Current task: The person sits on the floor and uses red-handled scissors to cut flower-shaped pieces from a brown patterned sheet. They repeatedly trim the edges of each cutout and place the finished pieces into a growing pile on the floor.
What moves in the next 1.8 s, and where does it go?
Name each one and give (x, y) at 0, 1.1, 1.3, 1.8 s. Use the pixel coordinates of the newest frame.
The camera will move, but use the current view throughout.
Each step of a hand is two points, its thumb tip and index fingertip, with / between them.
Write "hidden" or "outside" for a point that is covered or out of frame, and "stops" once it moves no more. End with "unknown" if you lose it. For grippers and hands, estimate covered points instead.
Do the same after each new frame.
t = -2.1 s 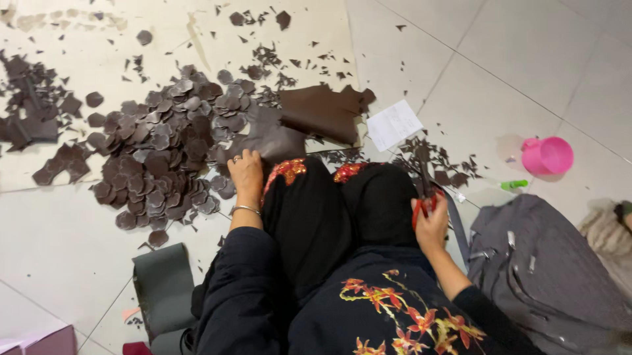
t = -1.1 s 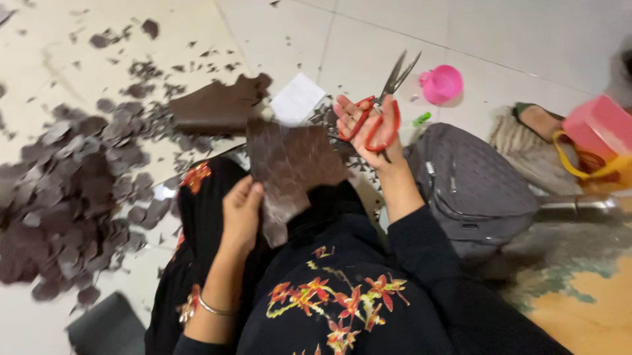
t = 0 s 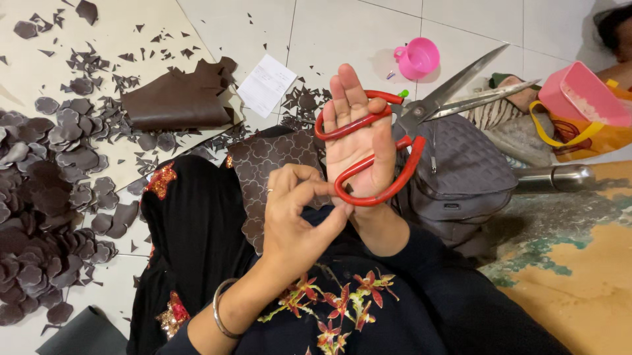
red-handled scissors: (405, 123) (330, 150) (366, 105) (411, 93)
brown flower-patterned sheet: (269, 177) (286, 164) (305, 102) (275, 109)
left hand: (345, 207)/(336, 193) (287, 222)/(282, 202) (286, 204)/(274, 182) (286, 195)/(284, 166)
right hand: (393, 124)/(370, 110) (324, 162)/(334, 148) (337, 125)/(350, 107) (361, 119)/(381, 106)

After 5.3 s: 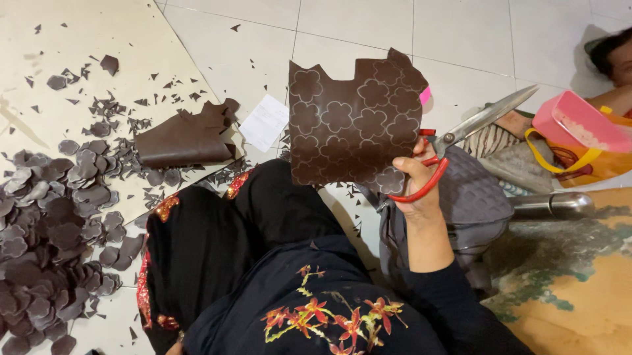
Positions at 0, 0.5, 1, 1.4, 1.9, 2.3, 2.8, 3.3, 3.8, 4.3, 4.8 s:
red-handled scissors: (444, 141) (406, 141) (341, 165) (342, 142) (348, 145) (342, 177) (320, 220) (324, 223) (326, 228) (334, 251) (338, 260)
brown flower-patterned sheet: (354, 123) (314, 140) (286, 180) (271, 149) (292, 156) (237, 163) (232, 166) (245, 166) (254, 169) (248, 181) (241, 191)
right hand: (399, 164)/(417, 148) (369, 172)/(381, 157) (313, 188)/(327, 178) (322, 156)/(336, 149) (336, 161)/(341, 151) (329, 191)/(335, 183) (316, 238)/(328, 230) (323, 240)/(332, 238) (328, 243)/(332, 244) (339, 279)/(335, 270) (354, 291)/(343, 280)

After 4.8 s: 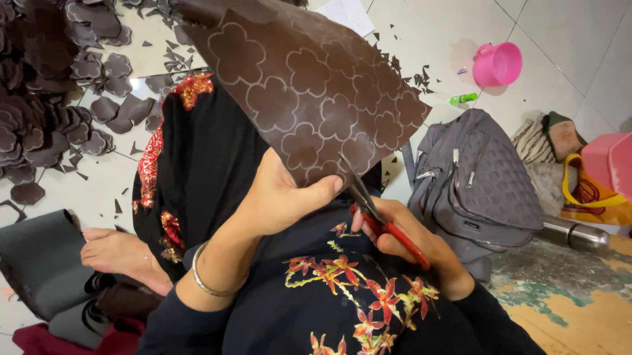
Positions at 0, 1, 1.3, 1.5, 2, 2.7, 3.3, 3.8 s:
left hand: (336, 182)/(336, 144) (344, 194)/(345, 160) (343, 194)/(344, 162) (344, 195)/(345, 162) (346, 190)/(346, 167) (345, 188)/(345, 175) (346, 190)/(346, 164) (347, 192)/(349, 176)
right hand: (388, 247)/(358, 228) (402, 251)/(378, 238) (404, 252)/(369, 237) (403, 250)/(373, 239) (405, 249)/(370, 239) (395, 247)/(368, 238) (391, 243)/(369, 238) (391, 245)/(359, 238)

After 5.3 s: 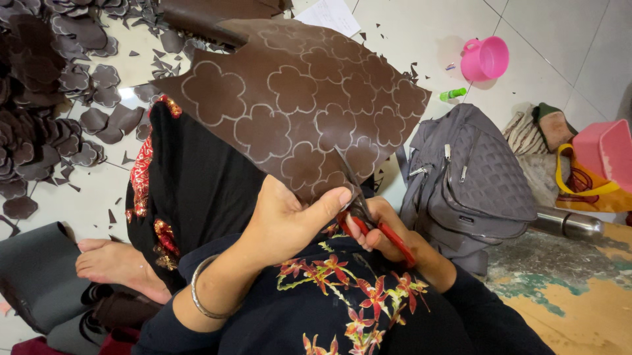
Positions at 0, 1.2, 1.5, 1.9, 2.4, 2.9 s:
red-handled scissors: (362, 209) (366, 198) (410, 219) (399, 215) (398, 219) (385, 214)
brown flower-patterned sheet: (298, 104) (304, 105) (286, 108) (329, 126) (343, 125) (348, 113)
left hand: (344, 195)/(347, 184) (313, 149)/(279, 126) (296, 144)/(272, 125) (317, 165)/(302, 120) (326, 175)/(320, 119) (326, 178)/(323, 121)
right hand: (378, 240)/(364, 238) (383, 231)/(352, 217) (453, 242)/(394, 227) (432, 244)/(385, 236) (438, 238)/(394, 233) (419, 251)/(383, 241)

